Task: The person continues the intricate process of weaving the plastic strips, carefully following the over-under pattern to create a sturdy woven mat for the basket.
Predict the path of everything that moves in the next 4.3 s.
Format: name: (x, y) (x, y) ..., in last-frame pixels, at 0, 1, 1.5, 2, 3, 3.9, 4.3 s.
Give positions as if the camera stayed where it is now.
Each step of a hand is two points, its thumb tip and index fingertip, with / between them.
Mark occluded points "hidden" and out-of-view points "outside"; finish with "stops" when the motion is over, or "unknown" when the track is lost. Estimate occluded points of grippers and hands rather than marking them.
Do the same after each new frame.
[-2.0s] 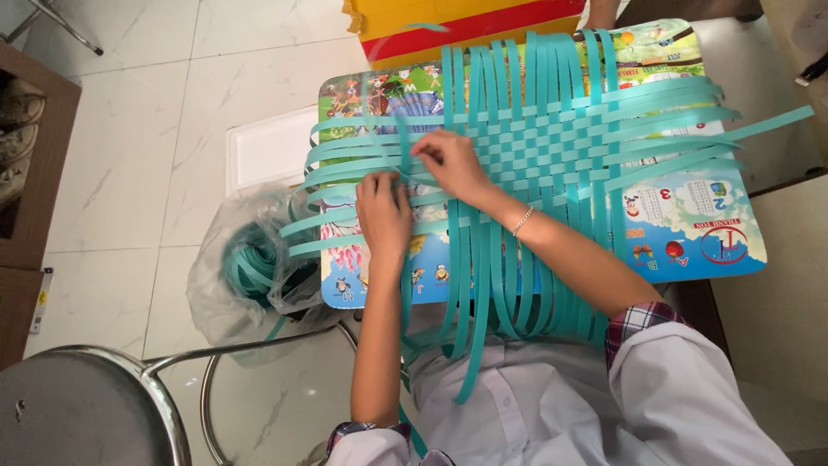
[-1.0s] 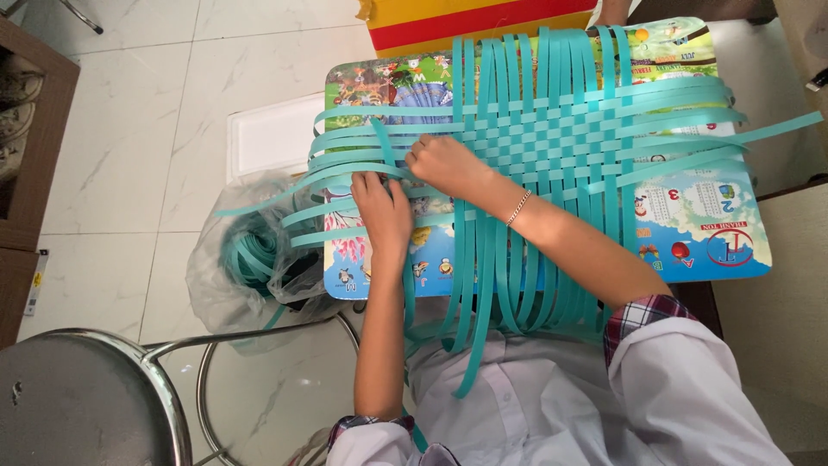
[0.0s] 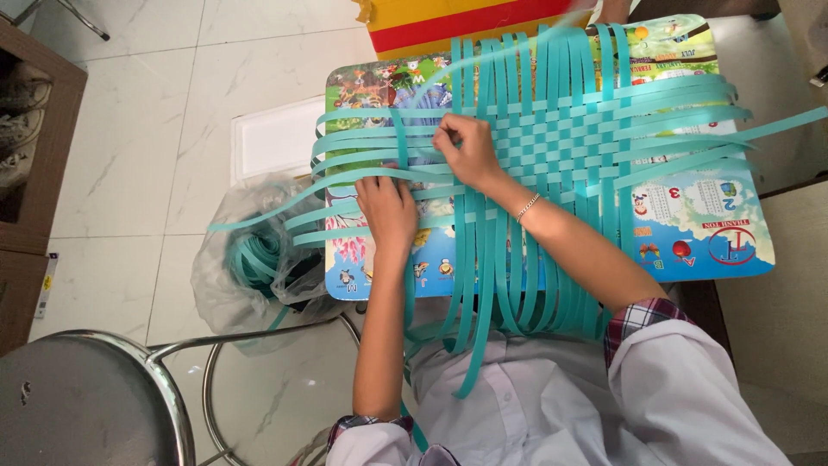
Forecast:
left hand: (402, 185)/(394, 171) (398, 185)/(393, 184) (394, 186)/(392, 183) (402, 184)/(396, 185) (398, 179)/(394, 187) (411, 178)/(405, 162) (425, 166)/(406, 169)
right hand: (434, 131)/(439, 144) (429, 139)/(425, 142) (444, 121)/(448, 120) (429, 136)/(422, 136) (405, 117)/(403, 110) (439, 114)/(435, 105) (425, 99)/(429, 106)

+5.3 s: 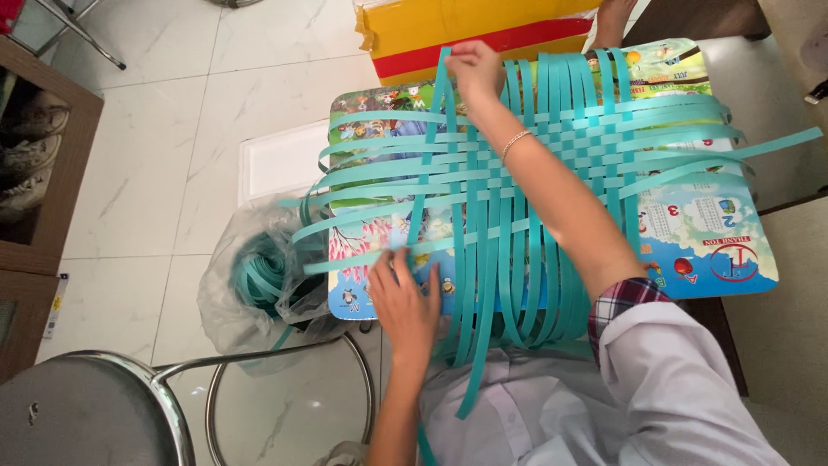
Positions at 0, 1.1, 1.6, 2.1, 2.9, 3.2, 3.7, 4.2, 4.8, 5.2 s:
teal woven strip mat: (543, 159) (534, 169) (532, 169) (530, 168) (518, 170) (517, 171) (524, 170) (514, 187) (519, 215) (512, 205)
teal plastic strip: (418, 214) (451, 226) (455, 211) (457, 205) (434, 199) (437, 201) (456, 205) (445, 217) (428, 196) (428, 196)
left hand: (437, 264)/(407, 251) (433, 250)/(435, 230) (444, 242)/(450, 228) (447, 222)/(446, 214) (432, 99)/(419, 90) (436, 74)/(401, 68) (482, 205)/(488, 124) (464, 235)/(470, 166) (466, 255)/(473, 188) (462, 246)/(477, 186)
right hand: (450, 61)/(453, 53) (549, 154)/(551, 126) (550, 159)/(548, 128) (553, 160)/(548, 131) (541, 250)/(519, 190) (544, 254)/(520, 194) (540, 246)/(519, 188) (529, 200)/(514, 168) outside outside

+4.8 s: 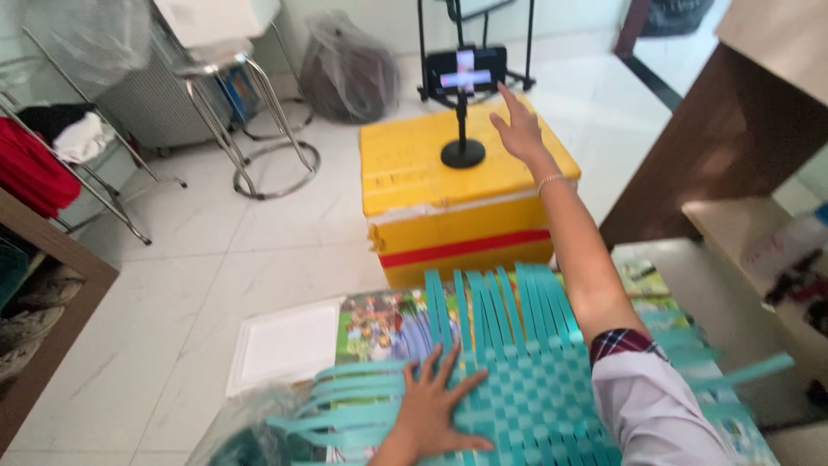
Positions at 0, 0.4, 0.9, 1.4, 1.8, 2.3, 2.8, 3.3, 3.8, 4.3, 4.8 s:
teal woven strip mat: (537, 401) (528, 391) (530, 383) (529, 382) (533, 382) (531, 376) (531, 378) (532, 377) (540, 362) (549, 322) (537, 378)
left hand: (490, 450)/(487, 371) (486, 441)/(490, 366) (491, 434)/(492, 359) (490, 435)/(490, 359) (492, 433)/(490, 358) (491, 430)/(493, 358) (493, 430)/(493, 358) (495, 429)/(496, 357) (501, 416)/(496, 342) (454, 295)/(452, 274) (454, 332)/(433, 309)
right hand: (494, 114)/(499, 86) (492, 100)/(499, 74) (494, 79)/(495, 57) (494, 79)/(492, 54) (487, 83)/(486, 55) (462, 82)/(464, 44) (452, 86)/(455, 56) (449, 91)/(463, 54) (367, 216)/(359, 212) outside (640, 371)/(628, 346)

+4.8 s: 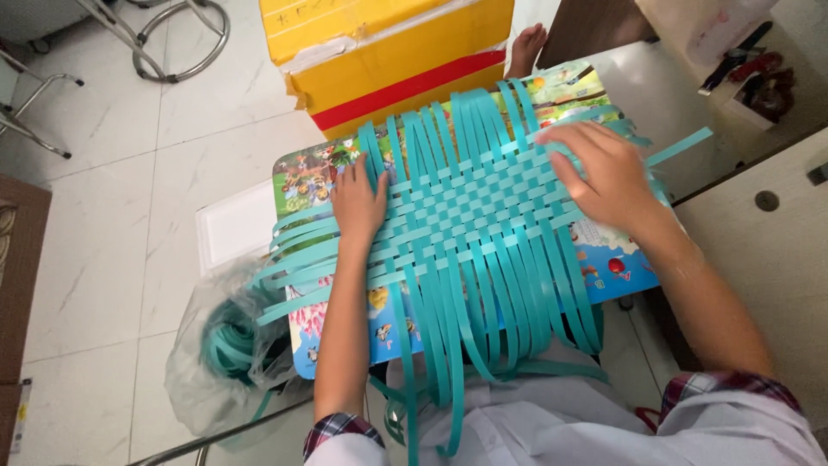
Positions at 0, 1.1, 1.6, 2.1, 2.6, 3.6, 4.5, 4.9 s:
left hand: (387, 175)/(364, 155) (404, 190)/(390, 188) (404, 189)/(389, 192) (437, 201)/(431, 184) (433, 199)/(430, 187) (447, 199)/(437, 181) (464, 268)/(474, 228) (462, 261)/(475, 226)
right hand: (548, 160)/(538, 139) (500, 152)/(511, 149) (489, 157)/(498, 153) (451, 181)/(453, 177) (453, 177)/(455, 178) (504, 196)/(513, 168) (511, 251)/(491, 228) (509, 247)/(494, 227)

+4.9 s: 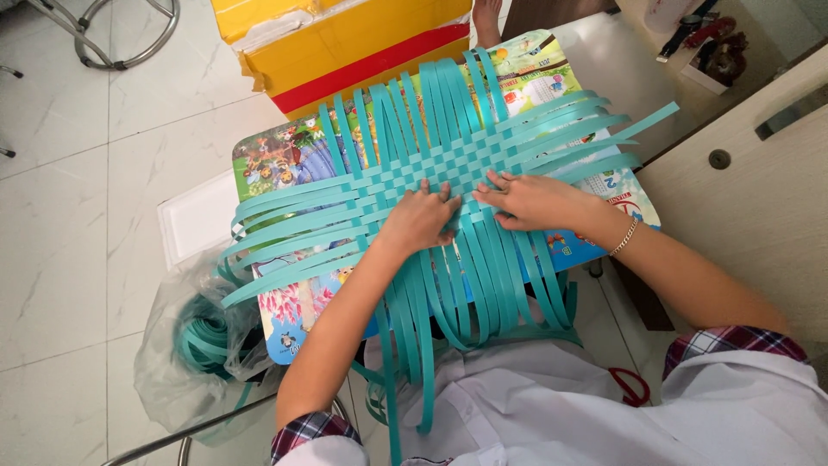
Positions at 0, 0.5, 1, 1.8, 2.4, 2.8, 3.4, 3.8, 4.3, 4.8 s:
teal woven strip mat: (448, 179) (449, 180) (449, 181) (448, 178) (438, 183) stops
teal plastic strip: (362, 241) (362, 241) (362, 241) (362, 241) (362, 241) (349, 256) stops
left hand: (449, 233)/(460, 197) (438, 219)/(444, 191) (441, 209)/(441, 184) (431, 194)/(442, 184) (378, 221)/(389, 196) (360, 240)/(370, 214) (345, 250)/(350, 220) (348, 246)/(353, 230) (352, 240)/(355, 228) (350, 236)/(351, 226)
right hand: (496, 217)/(480, 196) (491, 209)/(472, 189) (475, 200)/(464, 181) (477, 199)/(465, 185) (451, 211)/(443, 192) (410, 225)/(404, 201) (412, 223)/(403, 204) (410, 220)/(405, 204) (408, 220)/(405, 204) (407, 222)/(397, 208)

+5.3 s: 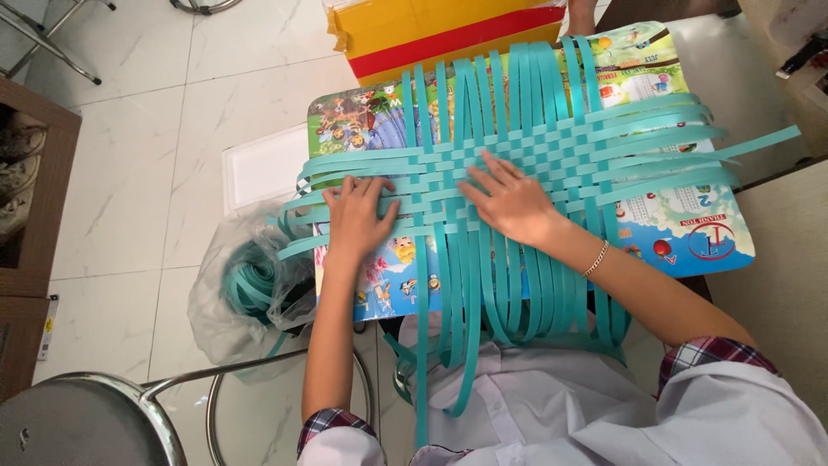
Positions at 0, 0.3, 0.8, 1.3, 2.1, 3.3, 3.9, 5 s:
teal plastic strip: hidden (440, 184) (440, 184) (439, 184) (452, 183) (487, 184) (452, 174) (530, 140)
left hand: (396, 204)/(391, 192) (389, 206)/(381, 188) (383, 202)/(383, 188) (395, 200)/(402, 182) (445, 189)/(447, 187) (508, 162)/(530, 153) (422, 188)/(429, 183) (528, 132)/(539, 92)
right hand: (475, 200)/(460, 185) (481, 203)/(461, 193) (462, 173)/(445, 172) (446, 187)/(447, 183) (460, 158)/(457, 179) (499, 125)/(488, 133) (509, 119)/(493, 130) (465, 204)/(437, 203)

